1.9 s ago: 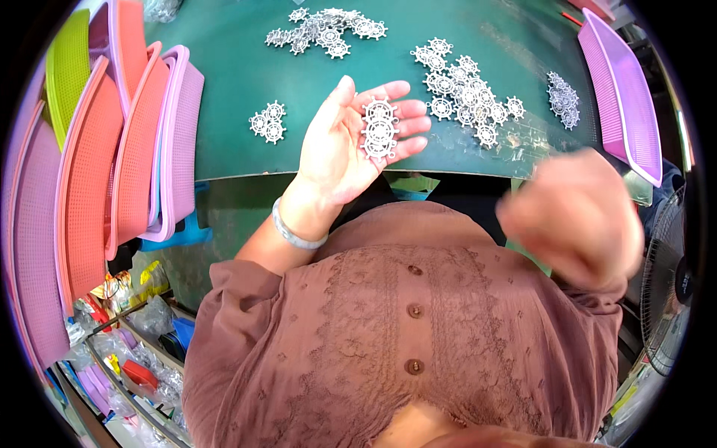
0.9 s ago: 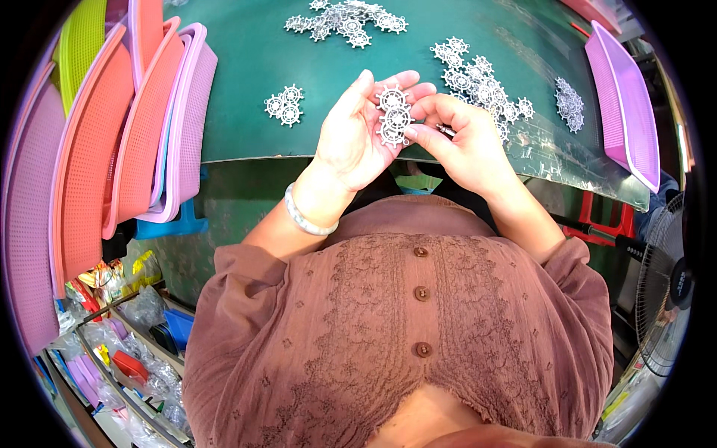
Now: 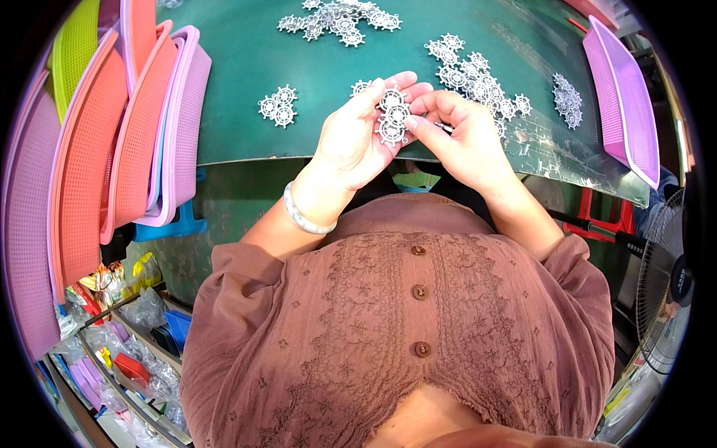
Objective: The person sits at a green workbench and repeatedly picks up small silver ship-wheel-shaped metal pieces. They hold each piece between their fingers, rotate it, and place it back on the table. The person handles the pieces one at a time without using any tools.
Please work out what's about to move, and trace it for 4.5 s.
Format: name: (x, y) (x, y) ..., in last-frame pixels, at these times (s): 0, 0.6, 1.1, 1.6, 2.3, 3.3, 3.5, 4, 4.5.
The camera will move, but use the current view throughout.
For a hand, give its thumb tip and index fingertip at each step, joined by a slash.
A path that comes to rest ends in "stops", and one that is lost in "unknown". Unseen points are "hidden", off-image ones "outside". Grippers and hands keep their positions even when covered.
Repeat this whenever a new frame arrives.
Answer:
silver ship-wheel charm: (394, 115) (398, 112) (422, 95) (422, 98) (423, 100) (417, 109) (417, 110) (416, 110) (434, 95)
small bunch of silver ship-wheel charms: (391, 119) (394, 117) (390, 124) (393, 131) (393, 133) (394, 136) (394, 137) (393, 137) (396, 118)
left hand: (376, 80)/(410, 80) (376, 77)/(411, 77) (388, 86)/(409, 91) (409, 103)/(412, 97) (409, 104)/(412, 99) (414, 104)/(414, 104) (413, 105)/(415, 106) (411, 103)/(415, 105) (376, 74)/(426, 86)
right hand: (410, 123)/(411, 114) (412, 120)/(415, 110) (436, 94)/(439, 100) unknown

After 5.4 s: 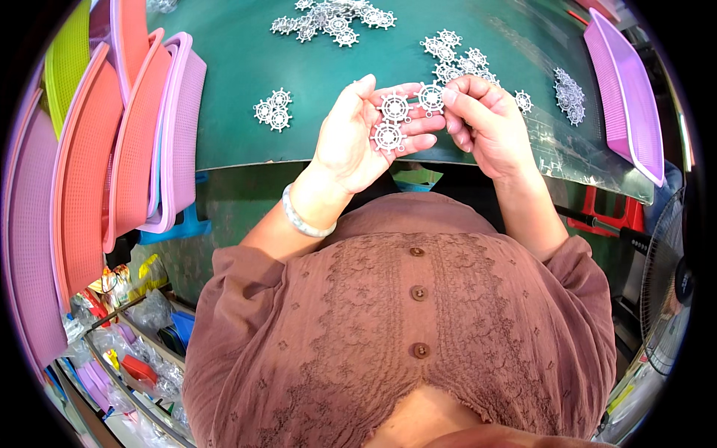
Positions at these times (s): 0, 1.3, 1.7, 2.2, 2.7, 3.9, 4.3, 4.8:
silver ship-wheel charm: (431, 97) (411, 87) (407, 95) (404, 94) (393, 86) (385, 78) (385, 77) (372, 82)
small bunch of silver ship-wheel charms: (391, 122) (389, 128) (378, 132) (376, 133) (367, 125) (353, 96) (353, 100) (347, 114)
left hand: (365, 75)/(418, 89) (380, 84)/(404, 93) (388, 92)/(394, 93) (389, 96)/(393, 92) (379, 88)/(379, 89) (375, 82)/(370, 80) (371, 81)/(369, 79) (358, 83)/(359, 85)
right hand: (448, 92)/(449, 101) (434, 82)/(428, 84) (427, 89)/(422, 89) (425, 89)/(420, 93) (542, 63)/(525, 137) unknown

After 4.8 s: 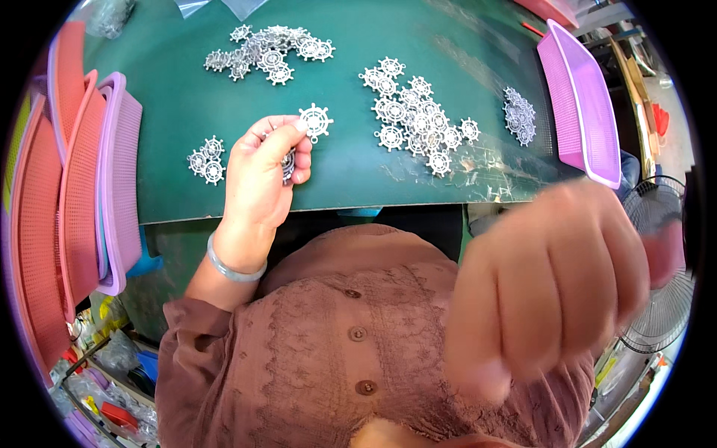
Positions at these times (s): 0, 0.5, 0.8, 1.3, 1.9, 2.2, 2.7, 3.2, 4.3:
silver ship-wheel charm: (316, 121) (295, 136) (295, 136) (295, 136) (295, 136) hidden hidden hidden hidden
small bunch of silver ship-wheel charms: (287, 162) (230, 132) (199, 115) (275, 40) outside stops
silver ship-wheel charm: (391, 67) (391, 67) (391, 67) (391, 67) (408, 69) (399, 70) (402, 44) (394, 46) (402, 51)
left hand: (300, 124)/(301, 124) (257, 115)/(268, 122) (201, 79)/(221, 82) outside (402, 84)/(401, 60) (398, 82)/(391, 62) (396, 43)/(397, 34) (374, 40)/(384, 37) (381, 49)/(389, 46)
right hand: (660, 195)/(590, 305) (496, 82)/(491, 117) (457, 93)/(470, 110) (440, 93)/(456, 101) (437, 94)/(455, 100) (439, 93)/(455, 101) (419, 60)/(422, 62) (407, 58)/(402, 60) (416, 58)/(408, 61)

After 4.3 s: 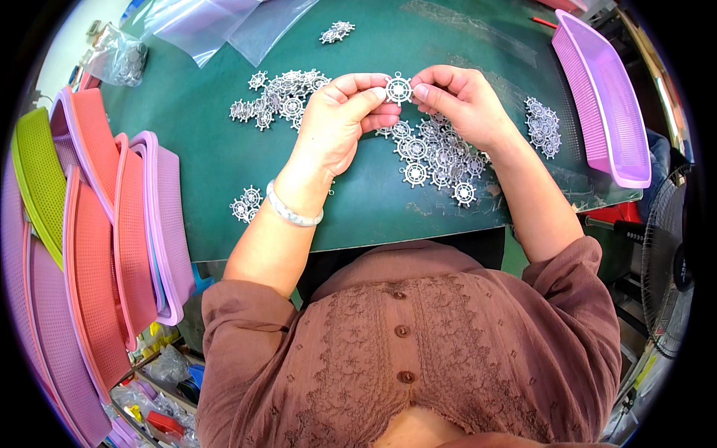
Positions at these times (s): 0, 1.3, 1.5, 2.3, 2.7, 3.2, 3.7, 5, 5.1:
left hand: (380, 88)/(387, 81) (382, 91)/(389, 84) (381, 90)/(388, 81) (376, 87)/(388, 81) (386, 93)/(390, 82) (395, 102)/(393, 78) (395, 103)/(391, 95) (390, 103)/(386, 96) (380, 99)/(377, 93)

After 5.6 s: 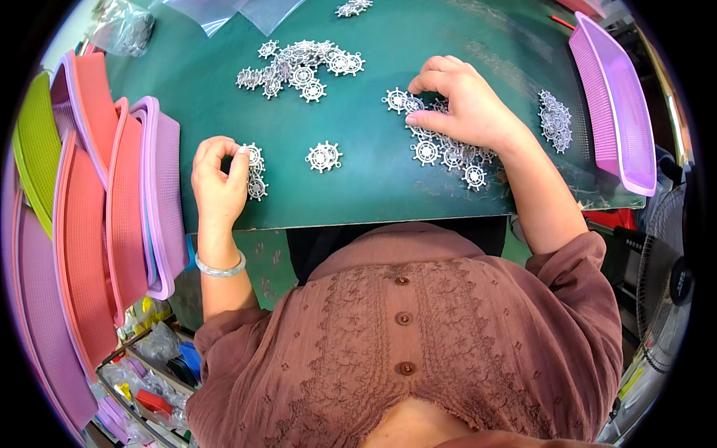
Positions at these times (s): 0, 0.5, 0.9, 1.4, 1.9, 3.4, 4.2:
silver ship-wheel charm: (395, 100) (395, 100) (416, 87) (414, 76) (425, 64) (420, 66) (418, 70)
left hand: (243, 152)/(236, 151) (353, 111)/(348, 89) (415, 106)/(408, 73) (400, 84)/(399, 75) (399, 77)/(401, 66) (404, 81)/(403, 65) (401, 83)/(401, 74)
right hand: (417, 112)/(418, 89) (433, 76)/(430, 72) (429, 96)/(423, 78) (428, 90)/(423, 70) (433, 76)/(425, 66) (433, 79)/(428, 67) (429, 84)/(425, 68)

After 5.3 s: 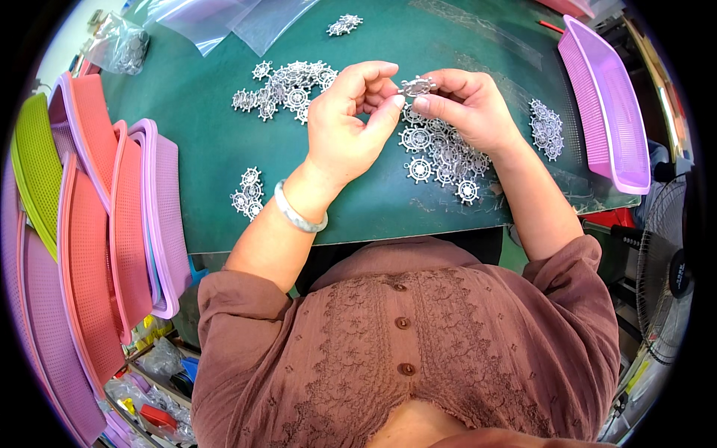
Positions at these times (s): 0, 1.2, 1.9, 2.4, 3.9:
silver ship-wheel charm: (417, 86) (404, 89) (409, 96) (413, 99) (418, 103)
left hand: (398, 104)/(392, 71) (391, 96)/(391, 78) (402, 103)/(409, 110) (408, 112)/(415, 123) (414, 119)/(425, 123)
right hand: (419, 103)/(412, 94) (423, 95)/(411, 97) (427, 84)/(416, 96) stops

